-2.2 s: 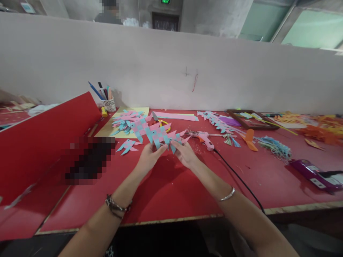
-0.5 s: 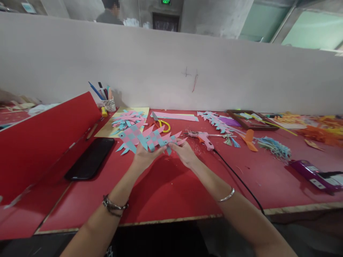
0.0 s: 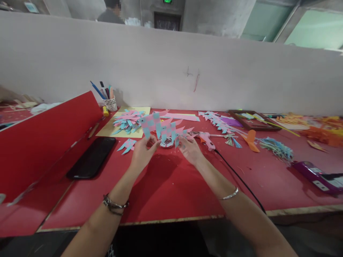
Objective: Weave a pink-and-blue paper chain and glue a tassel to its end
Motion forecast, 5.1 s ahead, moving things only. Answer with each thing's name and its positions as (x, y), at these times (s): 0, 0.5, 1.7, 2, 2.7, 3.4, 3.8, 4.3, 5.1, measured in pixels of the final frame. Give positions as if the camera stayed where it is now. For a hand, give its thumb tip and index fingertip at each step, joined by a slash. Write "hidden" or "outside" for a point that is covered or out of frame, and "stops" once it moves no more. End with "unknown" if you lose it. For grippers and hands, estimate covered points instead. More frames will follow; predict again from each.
pink-and-blue woven paper chain: (163, 129) (162, 129) (142, 135) (144, 137) (144, 138) (143, 136) (143, 134) stops
pink hot glue gun: (204, 137) (204, 137) (203, 136) (205, 127) (194, 127) stops
left hand: (160, 142)/(156, 146) (166, 148)/(167, 141) (157, 137)/(154, 137) (154, 136)/(150, 139) (150, 138)/(149, 140) (152, 137)/(149, 139) (154, 134)/(148, 139) (154, 134)/(150, 133) (153, 133)/(149, 134)
right hand: (179, 137)/(179, 138) (177, 137)/(177, 139) (206, 144)/(209, 144) (206, 136)/(206, 133) (188, 138)/(196, 134) (188, 141)/(194, 138) (190, 141)/(193, 136) (190, 142)/(196, 140) (190, 141)/(196, 140)

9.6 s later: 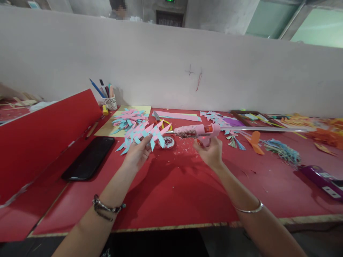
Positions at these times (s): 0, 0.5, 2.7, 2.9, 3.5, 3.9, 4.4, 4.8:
pink-and-blue woven paper chain: (143, 135) (143, 135) (94, 124) (93, 124) (110, 125) (129, 131) (133, 133) (136, 134)
small pink-and-blue woven paper piece: hidden hidden (127, 144) (125, 146) (155, 144) (180, 141) stops
left hand: (154, 134)/(146, 139) (153, 134)/(146, 138) (114, 124)/(111, 126) (114, 124)/(111, 126) (126, 126)/(120, 127) (144, 136)/(138, 135) (146, 137)/(142, 138) (147, 137)/(144, 140)
right hand: (196, 140)/(200, 144) (197, 139)/(203, 144) (123, 151)/(134, 142) (126, 149)/(133, 141) (152, 147)/(156, 133) (179, 142)/(183, 133) (181, 143)/(186, 129) (182, 138)/(184, 139)

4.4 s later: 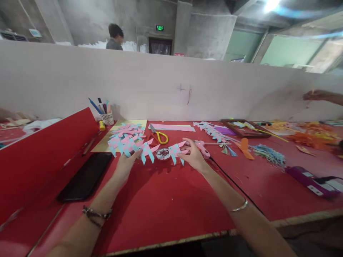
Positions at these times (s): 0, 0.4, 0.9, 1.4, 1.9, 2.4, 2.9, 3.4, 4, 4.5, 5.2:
pink-and-blue woven paper chain: (131, 147) (134, 148) (137, 149) (144, 151) stops
small pink-and-blue woven paper piece: (176, 151) (175, 151) (170, 155) (170, 156) (169, 156) (170, 158) stops
left hand: (144, 150)/(140, 151) (145, 150)/(141, 153) (149, 152)/(144, 156) (150, 152)/(145, 155) (150, 152)/(145, 154) (150, 152)/(145, 156) (150, 153)/(147, 157) (150, 153)/(148, 157) (151, 153)/(147, 158) (148, 152)/(145, 157) (149, 152)/(146, 155)
right hand: (177, 154)/(182, 140) (178, 149)/(180, 150) (173, 154)/(176, 153) (171, 156)/(175, 155) (171, 156)/(175, 156) (168, 160)/(171, 164) (168, 160)/(171, 165) (169, 159)/(172, 165) (168, 160)/(170, 165) (170, 155)/(172, 165) (168, 158)/(170, 167)

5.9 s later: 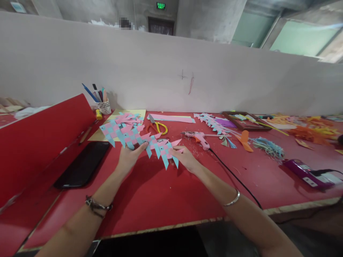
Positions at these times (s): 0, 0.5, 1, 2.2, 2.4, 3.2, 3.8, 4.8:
pink-and-blue woven paper chain: (139, 140) (143, 140) (146, 140) (145, 172) (145, 173) (148, 172) (152, 182) (152, 157)
small pink-and-blue woven paper piece: (168, 151) (168, 150) (170, 149) (172, 165) (171, 166) (171, 175) (174, 193) (161, 171)
left hand: (147, 142)/(145, 142) (148, 142)/(146, 141) (145, 140)/(142, 142) (132, 153)/(138, 144) (126, 147)/(131, 145) (118, 177)/(127, 170) (123, 162)/(125, 152) (133, 146)/(129, 151)
right hand: (166, 150)/(169, 158) (166, 150)/(165, 153) (167, 150)/(165, 149) (181, 165)/(170, 165) (185, 168)/(170, 167) (177, 175)/(169, 174) (176, 161)/(171, 165) (238, 129)/(232, 128)

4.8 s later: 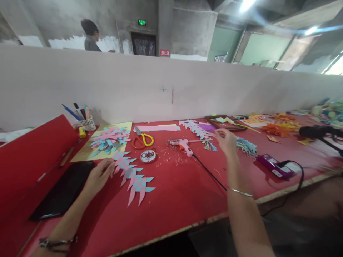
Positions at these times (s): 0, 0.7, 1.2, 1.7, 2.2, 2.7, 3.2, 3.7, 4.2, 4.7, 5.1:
pink-and-blue woven paper chain: (130, 173) (114, 166) stops
pink hot glue gun: (183, 144) (183, 144) (183, 144) (183, 144) (183, 144) (183, 144) (183, 144) (183, 144) (183, 144) (187, 140) (172, 164)
pastel thread tassel: hidden hidden hidden (164, 155) (139, 175) (144, 178) (143, 179) (144, 183) (149, 187) (149, 214) (155, 213)
left hand: (117, 162)/(114, 168) (121, 165)/(118, 170) (119, 163)/(116, 169) (143, 164)/(143, 152) (141, 166)/(139, 160) (145, 174)/(144, 175) (144, 177)/(146, 177) (143, 182)/(145, 184) (147, 200)/(151, 202) (151, 232)/(159, 235) (140, 212)/(146, 213)

